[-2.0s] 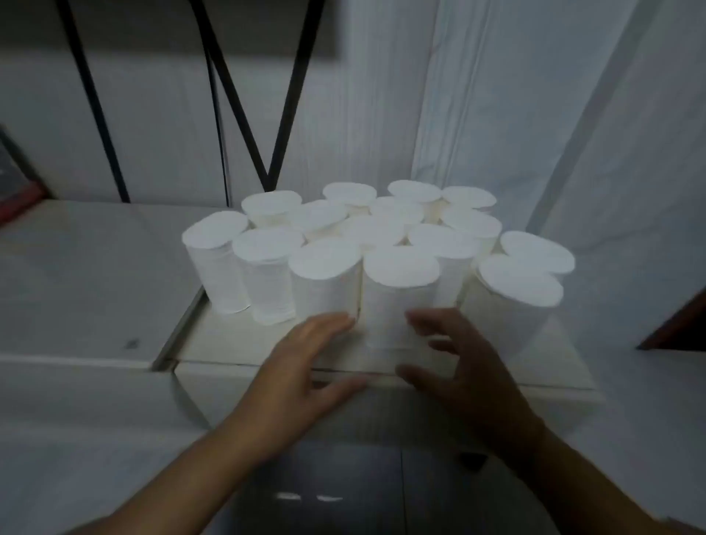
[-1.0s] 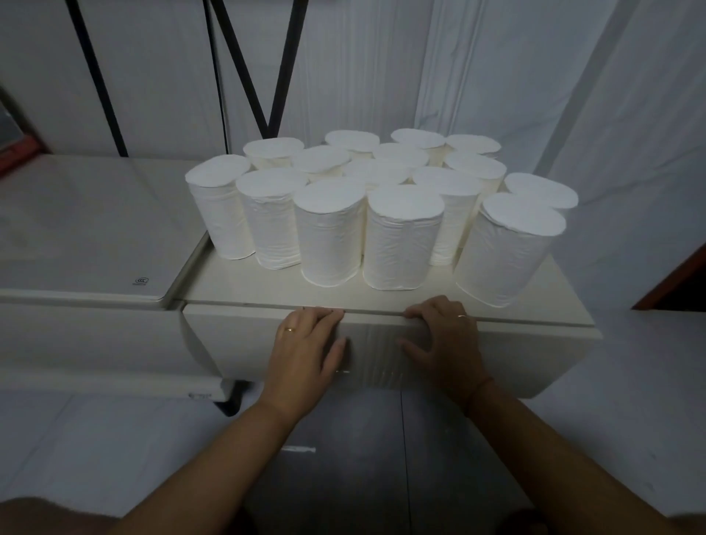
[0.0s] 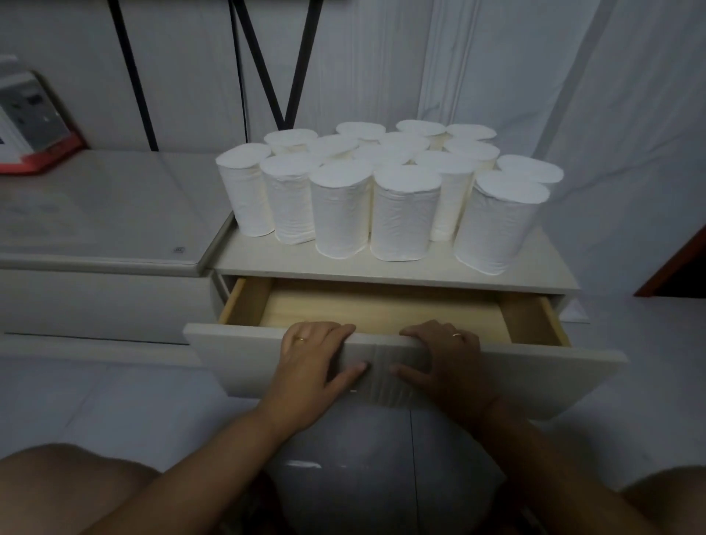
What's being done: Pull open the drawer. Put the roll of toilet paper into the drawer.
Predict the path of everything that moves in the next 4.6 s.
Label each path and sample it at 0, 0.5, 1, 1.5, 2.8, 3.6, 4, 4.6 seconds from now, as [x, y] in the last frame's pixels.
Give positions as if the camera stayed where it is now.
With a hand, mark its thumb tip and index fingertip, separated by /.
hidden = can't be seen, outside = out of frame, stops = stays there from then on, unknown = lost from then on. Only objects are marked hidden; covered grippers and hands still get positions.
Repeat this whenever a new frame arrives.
wooden drawer with white front: [392, 344] [396, 369] [393, 387] [395, 404] [370, 387] stops
white toilet paper roll: [404, 212] [404, 212] [404, 212] [404, 212] [399, 212] [371, 254] [348, 335] [341, 331]
left hand: [365, 359]/[355, 323] [357, 417]/[359, 368] [355, 460]/[360, 408] [351, 494]/[357, 441] [306, 320]/[307, 285] [297, 317]/[296, 281] [286, 324]/[281, 286] [284, 327]/[272, 285]
right hand: [389, 364]/[400, 329] [394, 419]/[402, 367] [401, 459]/[404, 405] [401, 496]/[404, 434] [377, 199]/[412, 156] [356, 262]/[376, 209] [335, 352]/[346, 297] [339, 349]/[347, 305]

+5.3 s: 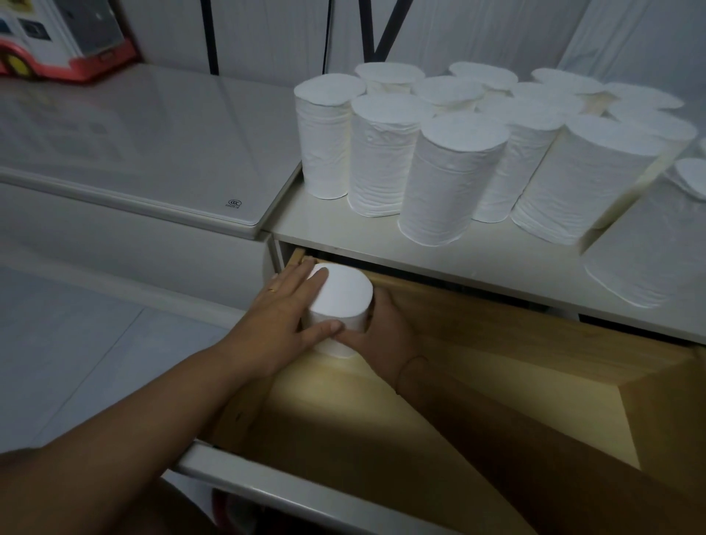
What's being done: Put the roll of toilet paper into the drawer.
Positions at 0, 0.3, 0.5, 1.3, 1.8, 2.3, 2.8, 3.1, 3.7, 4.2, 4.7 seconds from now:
white toilet paper roll: [450, 180] [450, 180] [450, 180] [448, 180] [449, 211] [420, 343] [403, 352] [403, 355] [387, 366] [346, 363] [330, 363]
right hand: [325, 326]/[360, 284] [320, 326]/[350, 283] [322, 325]/[350, 281] [423, 154]/[508, 113] [423, 208]/[495, 138] [404, 373]/[433, 286] [391, 389]/[412, 295] [418, 382]/[385, 305] [393, 395]/[389, 315] [345, 392]/[349, 323] [345, 371]/[342, 356]

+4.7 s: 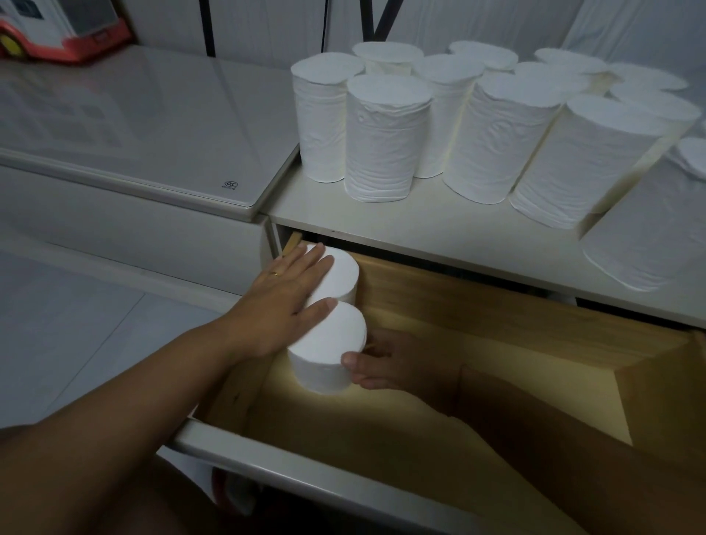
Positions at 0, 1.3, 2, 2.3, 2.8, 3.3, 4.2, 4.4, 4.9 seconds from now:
white toilet paper roll: [327, 345] [310, 340] stops
white toilet paper roll: [384, 138] [381, 137] [376, 155] [399, 205] [408, 353] [403, 362] [324, 410] [318, 409] [291, 404]
right hand: [341, 352]/[338, 338] [370, 124]/[423, 77] [357, 146]/[400, 99] [383, 216]/[420, 138] [409, 386]/[414, 310] [413, 353]/[404, 320] [328, 406]/[333, 384] [339, 407]/[340, 396] [318, 407]/[314, 401]

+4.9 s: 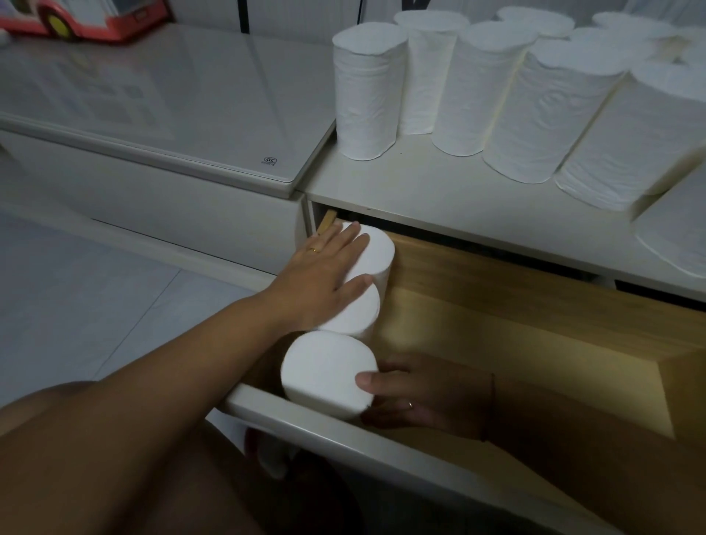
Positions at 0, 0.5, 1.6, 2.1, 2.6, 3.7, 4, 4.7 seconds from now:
white toilet paper roll: [328, 376] [308, 372] [321, 370] stops
white toilet paper roll: [368, 90] [368, 90] [368, 90] [364, 91] [410, 151] [439, 309] [440, 312] [423, 291]
left hand: [369, 273]/[367, 229] [368, 273]/[366, 227] [373, 269]/[370, 224] [374, 267]/[371, 221] [372, 268]/[368, 223] [375, 268]/[374, 223] [397, 293]/[400, 239] [399, 293]/[402, 239]
right hand: [356, 379]/[349, 375] [332, 372]/[329, 373] [346, 69]/[403, 1] [338, 71]/[377, 23] [393, 153]/[431, 82] [422, 347]/[446, 250] [460, 343]/[421, 258] [415, 307]/[444, 252]

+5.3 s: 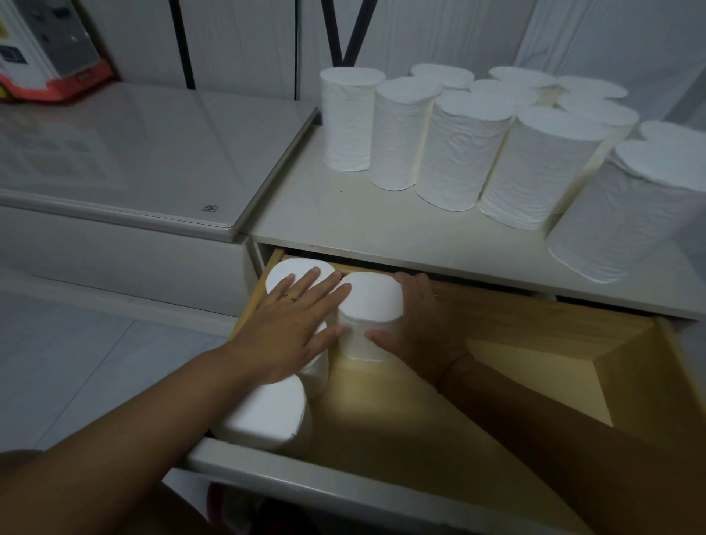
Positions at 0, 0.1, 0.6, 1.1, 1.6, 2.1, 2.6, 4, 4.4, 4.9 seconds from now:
white toilet paper roll: [370, 314] [369, 315] [384, 307] stops
white toilet paper roll: [624, 211] [624, 211] [624, 211] [623, 213] [587, 214] [503, 266] [454, 342] [379, 369] [365, 369] [367, 369]
left hand: [341, 323]/[350, 276] [341, 325]/[350, 276] [401, 347]/[411, 293] [511, 328]/[516, 273] [496, 329]/[499, 273] [410, 336]/[417, 279] [376, 338]/[380, 282] [371, 334]/[377, 284] stops
right hand: [363, 332]/[390, 276] [363, 331]/[392, 271] [494, 277]/[536, 239] [616, 230]/[678, 208] [573, 228]/[621, 202] [496, 305]/[524, 239] [455, 374]/[457, 309] [383, 353]/[377, 337] [363, 350]/[368, 340] [506, 215]/[527, 209]

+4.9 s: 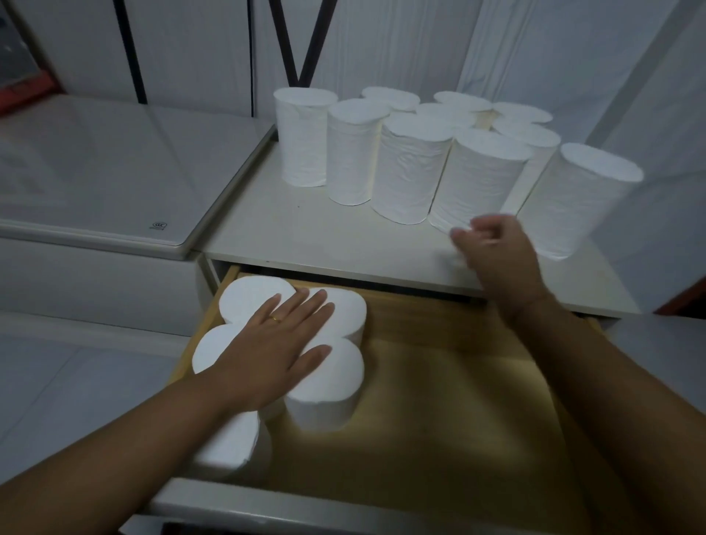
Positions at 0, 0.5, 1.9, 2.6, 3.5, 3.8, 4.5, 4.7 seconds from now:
white toilet paper roll: [477, 180] [472, 188] [451, 278] [420, 367] [417, 399] [405, 448] [338, 454] [317, 451]
left hand: [327, 344]/[335, 296] [325, 345]/[334, 295] [327, 344]/[335, 297] [328, 344]/[336, 297] [327, 345]/[335, 300] [326, 346]/[334, 300] [339, 361]/[347, 310] [339, 360]/[347, 310]
right hand: [450, 228]/[469, 222] [470, 209]/[510, 187] [432, 319]/[460, 226] [400, 401]/[428, 323] [418, 376]/[414, 355] [416, 427]/[415, 410] [349, 442]/[348, 444] [325, 437]/[326, 432]

